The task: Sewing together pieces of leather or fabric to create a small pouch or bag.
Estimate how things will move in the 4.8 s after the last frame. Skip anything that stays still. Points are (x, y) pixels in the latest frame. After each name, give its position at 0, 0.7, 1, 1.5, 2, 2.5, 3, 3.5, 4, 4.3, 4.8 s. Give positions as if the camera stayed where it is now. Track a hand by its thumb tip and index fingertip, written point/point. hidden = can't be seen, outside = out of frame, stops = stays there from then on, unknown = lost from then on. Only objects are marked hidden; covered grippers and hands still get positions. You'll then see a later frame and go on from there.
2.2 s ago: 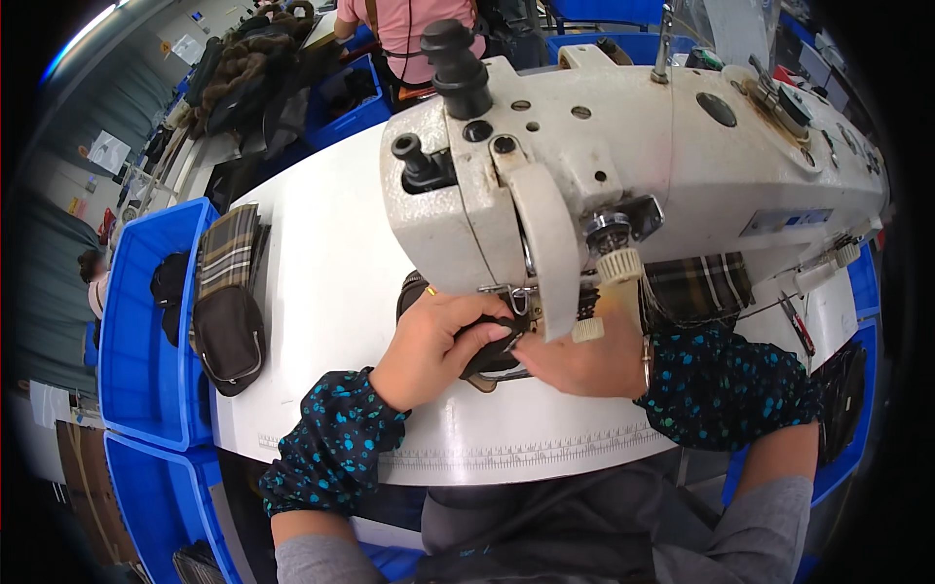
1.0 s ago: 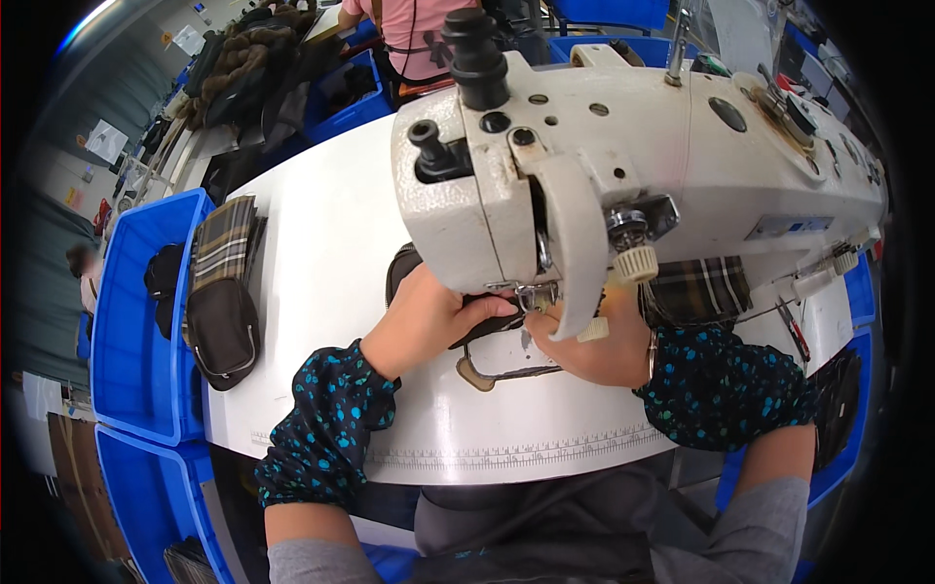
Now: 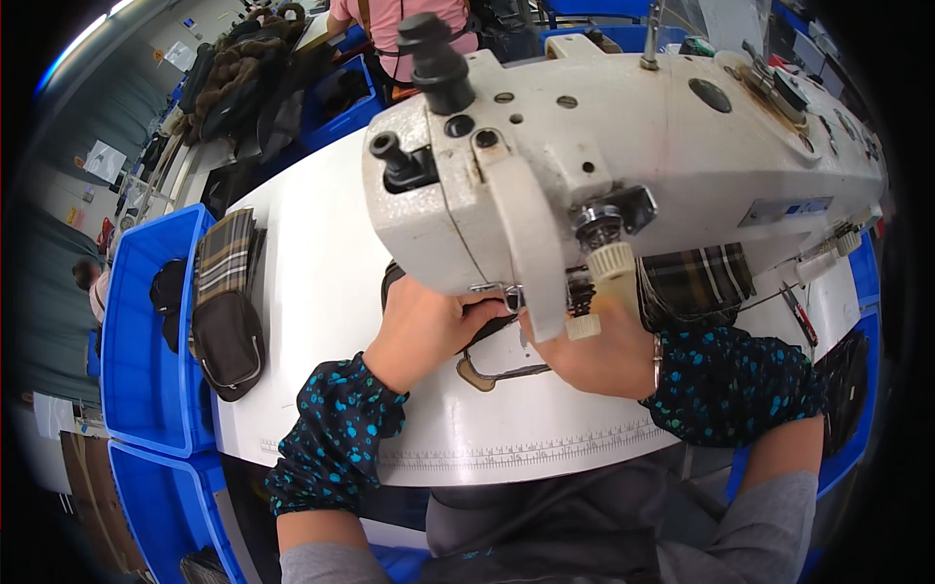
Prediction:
dark brown zippered pouch: (450, 299) (462, 347) (465, 359) (466, 365) (471, 355) (470, 345) (477, 335) (473, 335) (478, 333) (465, 322) (464, 307)
left hand: (498, 316)/(498, 298) (491, 303)/(483, 276) (484, 310)/(477, 274) (478, 316)/(467, 286) (491, 400)/(511, 349) (486, 376)/(503, 319) (480, 366)/(505, 337) (489, 365)/(506, 343) (499, 375)/(516, 351) (493, 348)/(507, 326) (480, 335)/(501, 315)
right hand: (550, 345)/(525, 319) (556, 345)/(534, 326) (553, 364)/(555, 354) (534, 387)/(534, 372) (543, 395)/(532, 377) (542, 372)/(549, 365) (540, 404)/(537, 380) (544, 406)/(543, 382) (542, 410)/(541, 386) (541, 385)/(547, 372) (542, 360)/(551, 357)

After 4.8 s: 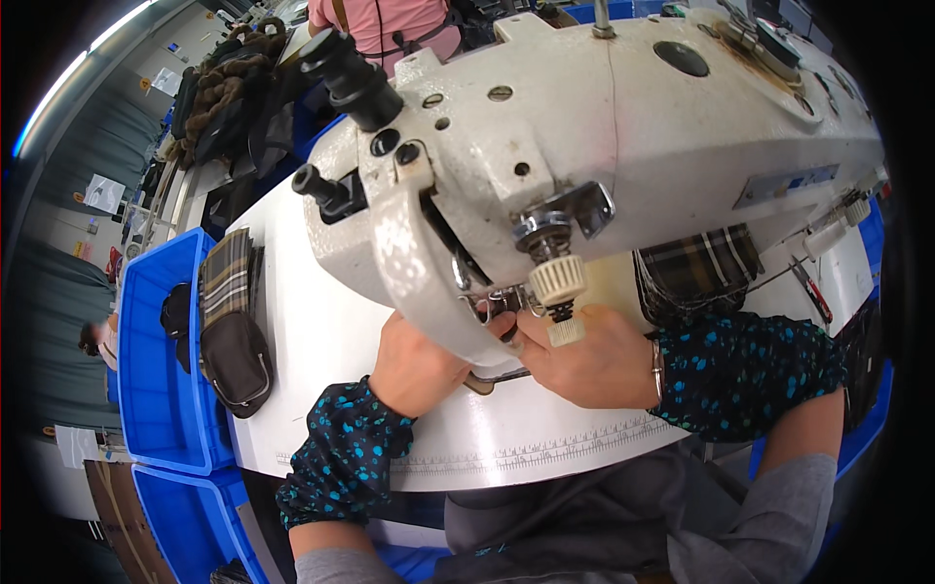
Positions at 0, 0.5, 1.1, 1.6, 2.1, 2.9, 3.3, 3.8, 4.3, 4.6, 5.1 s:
dark brown zippered pouch: (460, 310) (449, 310) (444, 322) (443, 331) (448, 343) (453, 342) (458, 349) (452, 331) (448, 325) stops
left hand: (479, 335)/(498, 314) (473, 338)/(505, 319) (482, 323)/(487, 315) (470, 327)/(482, 317) (483, 330)/(490, 318) (479, 360)/(501, 345) (489, 362)/(506, 348) (483, 326)/(493, 318) (473, 350)/(482, 319) (473, 369)/(495, 333) (462, 351)/(483, 328)
right hand: (545, 357)/(553, 353) (548, 361)/(543, 350) (541, 339)/(555, 333) (539, 351)/(543, 340) (537, 348)/(539, 341) (547, 351)/(544, 346) (553, 375)/(562, 368) (553, 351)/(560, 346) (552, 354)/(555, 349) (551, 354)/(552, 347) (551, 368)/(554, 361)

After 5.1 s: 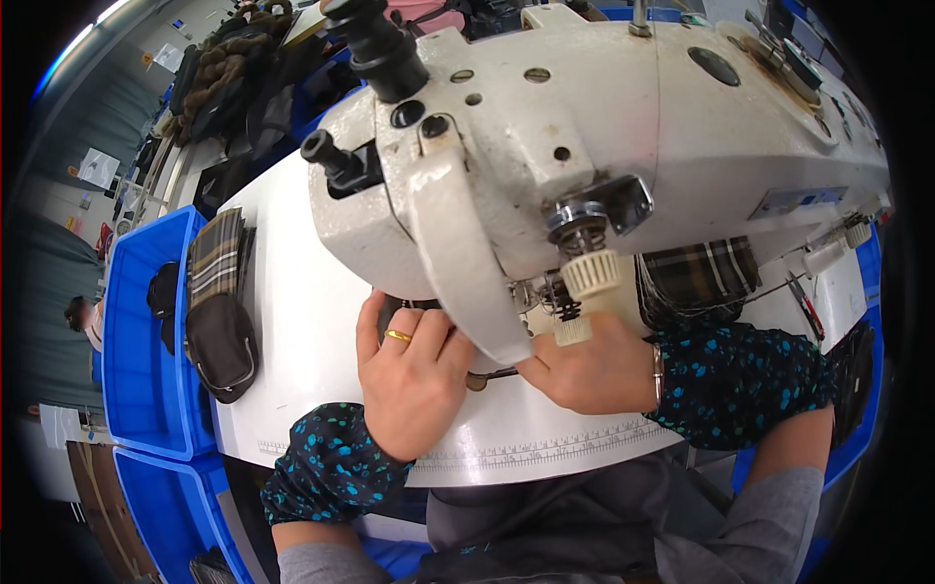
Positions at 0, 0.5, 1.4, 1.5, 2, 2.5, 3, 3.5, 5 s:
dark brown zippered pouch: (435, 314) (445, 321) (441, 318) (441, 318) (439, 337) (443, 351) (449, 360) (459, 357) (457, 337)
left hand: (454, 345)/(478, 322) (478, 350)/(499, 335) (479, 347)/(506, 321) (481, 340)/(506, 317) (486, 326)/(490, 312) (494, 322)/(498, 307) (475, 304)/(479, 282) (479, 312)/(464, 283) (445, 287)/(435, 266)
right hand: (544, 367)/(548, 360) (547, 373)/(552, 366) (540, 354)/(541, 345) (539, 347)/(540, 340) (549, 328)/(566, 326) (544, 322)/(560, 316) (540, 350)/(546, 334) (533, 368)/(528, 353) (532, 341)/(538, 333)

